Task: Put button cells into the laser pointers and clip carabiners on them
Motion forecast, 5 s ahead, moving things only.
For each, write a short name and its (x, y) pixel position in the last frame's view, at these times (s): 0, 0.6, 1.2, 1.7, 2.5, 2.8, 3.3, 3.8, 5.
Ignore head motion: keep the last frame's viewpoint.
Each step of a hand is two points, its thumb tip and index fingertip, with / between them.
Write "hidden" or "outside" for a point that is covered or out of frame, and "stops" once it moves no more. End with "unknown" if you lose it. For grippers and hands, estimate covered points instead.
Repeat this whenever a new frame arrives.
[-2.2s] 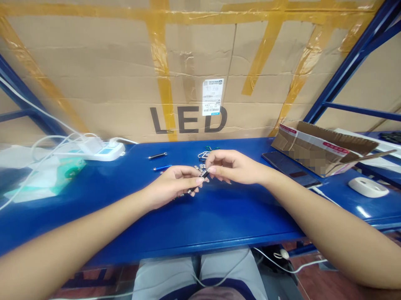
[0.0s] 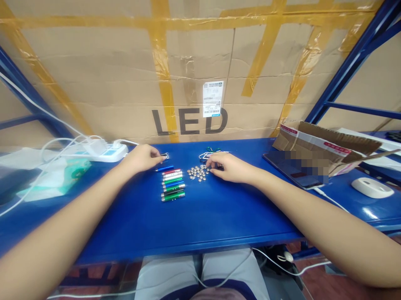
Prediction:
blue laser pointer: (165, 169) (166, 169) (187, 167) (195, 177) (193, 176) (191, 176) (191, 173) stops
left hand: (166, 158)/(159, 163) (165, 172)/(165, 169) (193, 171)/(193, 165) (203, 183)/(204, 178) (202, 179)/(201, 176) (202, 180)/(204, 177) (200, 176)/(201, 172) (200, 175)/(199, 170) (200, 175)/(198, 169)
right hand: (213, 169)/(208, 168) (213, 170)/(209, 171) (213, 170)/(211, 172) (203, 169)/(202, 169) (202, 170)/(200, 170) (201, 174)/(196, 174) (208, 164)/(205, 165) (205, 173)/(202, 167) (210, 173)/(207, 173)

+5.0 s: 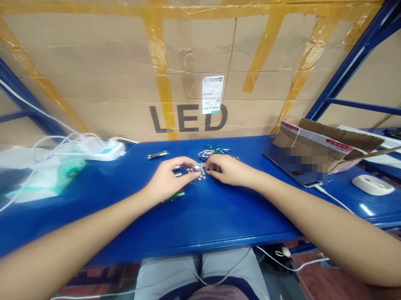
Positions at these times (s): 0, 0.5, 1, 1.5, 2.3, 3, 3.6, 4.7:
right hand: (211, 171)/(207, 172) (211, 171)/(209, 172) (205, 158)/(205, 157) (204, 160)/(203, 157) (203, 164)/(201, 163) (202, 158)/(203, 163) (210, 165)/(202, 163) (214, 167)/(211, 165)

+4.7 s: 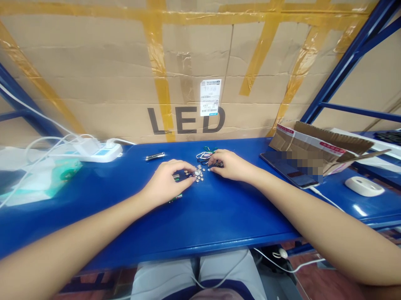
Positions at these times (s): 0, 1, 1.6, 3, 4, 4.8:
right hand: (212, 169)/(208, 167) (198, 176)/(202, 171) (207, 169)/(205, 169) (203, 167)/(202, 166) (197, 175)/(193, 174) (219, 165)/(215, 165)

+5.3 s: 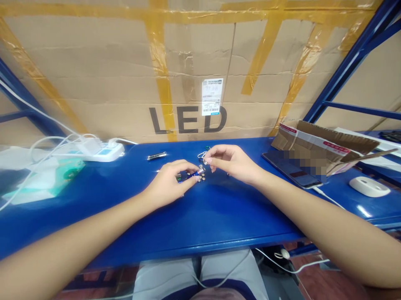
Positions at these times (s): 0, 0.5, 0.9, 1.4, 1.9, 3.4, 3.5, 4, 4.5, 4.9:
blue laser pointer: (191, 174) (194, 173) (195, 177) (196, 184) (189, 182) (194, 184) (194, 185) (191, 176) (160, 154) (159, 155)
laser pointer end cap: (204, 161) (203, 168) (205, 172) (206, 179) (202, 174) (206, 176) (206, 178) (203, 173) hidden hidden
left hand: (200, 177)/(201, 172) (200, 176)/(201, 173) (203, 178)/(205, 181) (206, 187)/(207, 189) (200, 180)/(203, 180) (206, 180)/(206, 186) (206, 179)/(207, 188) (202, 177)/(203, 179) (163, 157)/(162, 154) (160, 161)/(161, 159)
right hand: (205, 161)/(206, 161) (205, 166)/(206, 165) (207, 170)/(214, 176) (207, 181)/(218, 183) (202, 170)/(213, 176) (207, 174)/(220, 185) (208, 175)/(220, 186) (201, 168)/(215, 182) (213, 158)/(209, 158) (209, 164)/(205, 162)

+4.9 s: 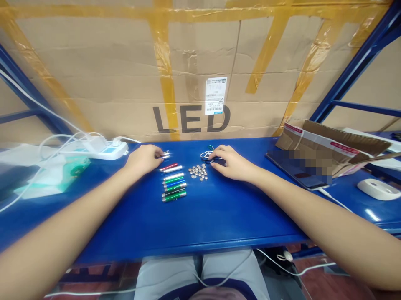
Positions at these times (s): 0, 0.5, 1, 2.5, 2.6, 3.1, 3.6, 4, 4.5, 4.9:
red laser pointer: (169, 167) (170, 166) (170, 166) (188, 170) (189, 171) (190, 170) stops
left hand: (163, 159)/(164, 157) (175, 162)/(175, 162) (173, 167)/(173, 168) (197, 173)/(197, 169) (197, 173)/(198, 170) (199, 173)/(199, 170) (200, 172)/(201, 169) (201, 172)/(201, 169) stops
right hand: (212, 163)/(208, 161) (209, 172)/(204, 170) (208, 174)/(205, 173) (210, 170)/(208, 169) (210, 170)/(209, 170) (208, 171)/(205, 170) (202, 164)/(203, 165) (203, 166)/(202, 166) (204, 161)/(201, 159) (203, 162)/(202, 163)

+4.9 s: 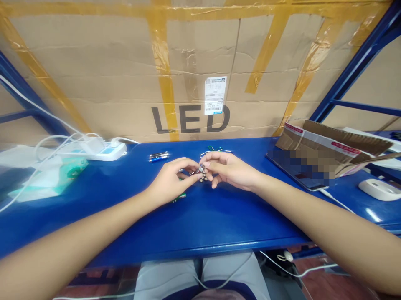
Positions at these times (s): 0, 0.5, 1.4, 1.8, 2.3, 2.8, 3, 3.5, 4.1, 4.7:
silver button cell: hidden hidden hidden hidden hidden hidden (204, 167) (202, 165) (203, 161) (203, 157)
left hand: (203, 175)/(201, 171) (203, 176)/(201, 171) (206, 178)/(203, 172) (205, 178)/(202, 173) (202, 174)/(199, 170) (203, 176)/(199, 171) (202, 175)/(198, 171) (203, 175)/(198, 172) (205, 184)/(204, 177) (205, 175)/(200, 170)
right hand: (202, 164)/(201, 164) (204, 165)/(203, 161) (202, 172)/(200, 169) (205, 171)/(200, 163) (211, 176)/(204, 175) (209, 175)/(207, 176) (205, 170)/(206, 167) (203, 168)/(202, 166) (206, 165)/(203, 159) (207, 160)/(205, 156)

